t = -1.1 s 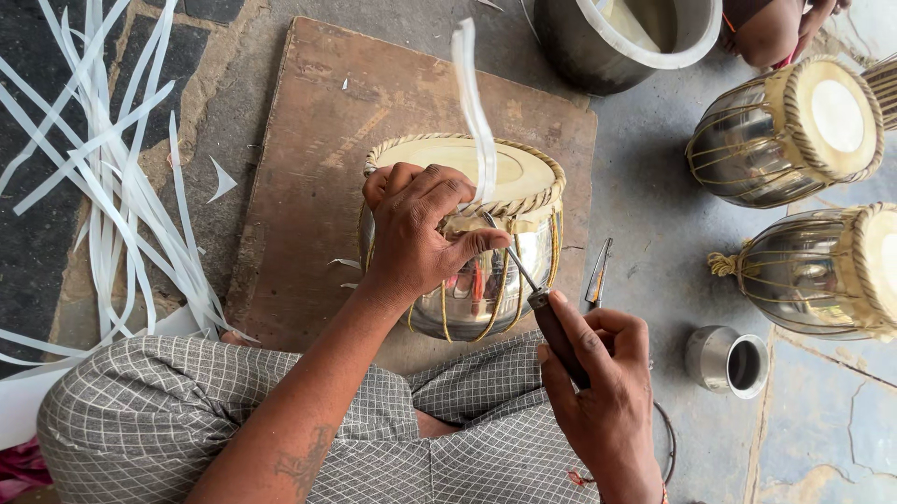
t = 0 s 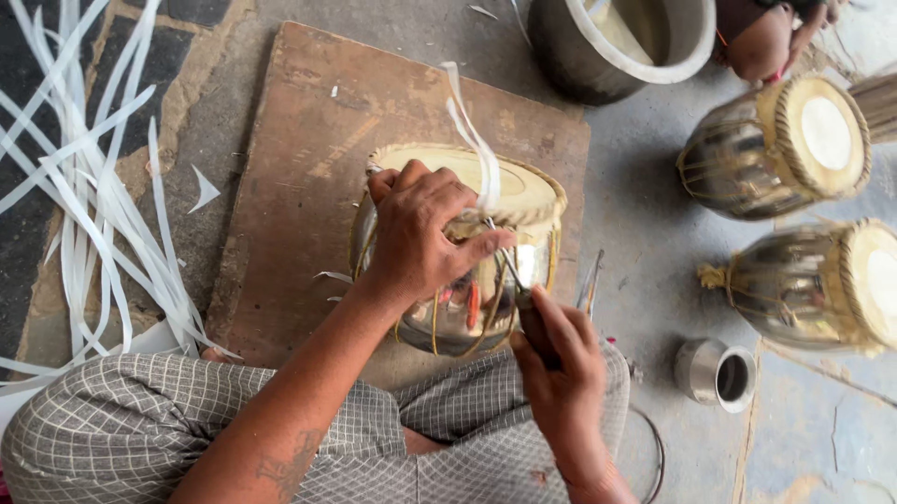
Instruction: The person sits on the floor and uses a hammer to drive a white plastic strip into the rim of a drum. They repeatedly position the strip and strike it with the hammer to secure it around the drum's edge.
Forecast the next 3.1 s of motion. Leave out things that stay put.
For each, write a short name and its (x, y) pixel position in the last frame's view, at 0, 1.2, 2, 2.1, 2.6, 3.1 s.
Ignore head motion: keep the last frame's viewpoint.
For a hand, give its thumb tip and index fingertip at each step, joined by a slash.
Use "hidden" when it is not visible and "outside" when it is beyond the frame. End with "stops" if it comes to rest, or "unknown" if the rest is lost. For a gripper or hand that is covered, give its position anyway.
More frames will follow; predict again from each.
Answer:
wooden-handled awl: (530, 314) (495, 416) stops
white plastic strip: (479, 148) (501, 288) (496, 282) stops
metal tabla drum with cream head: (462, 245) (471, 310) (475, 307) (471, 300) stops
left hand: (516, 244)/(472, 212) (494, 318)/(497, 313) (507, 339)/(502, 315) (499, 324)/(484, 308) (495, 312)/(477, 306) (501, 319)/(488, 311)
right hand: (515, 338)/(538, 289) (510, 370)/(492, 349) (501, 339)/(502, 332) (510, 334)/(510, 334) (521, 328)/(518, 323) (512, 326)/(511, 307)

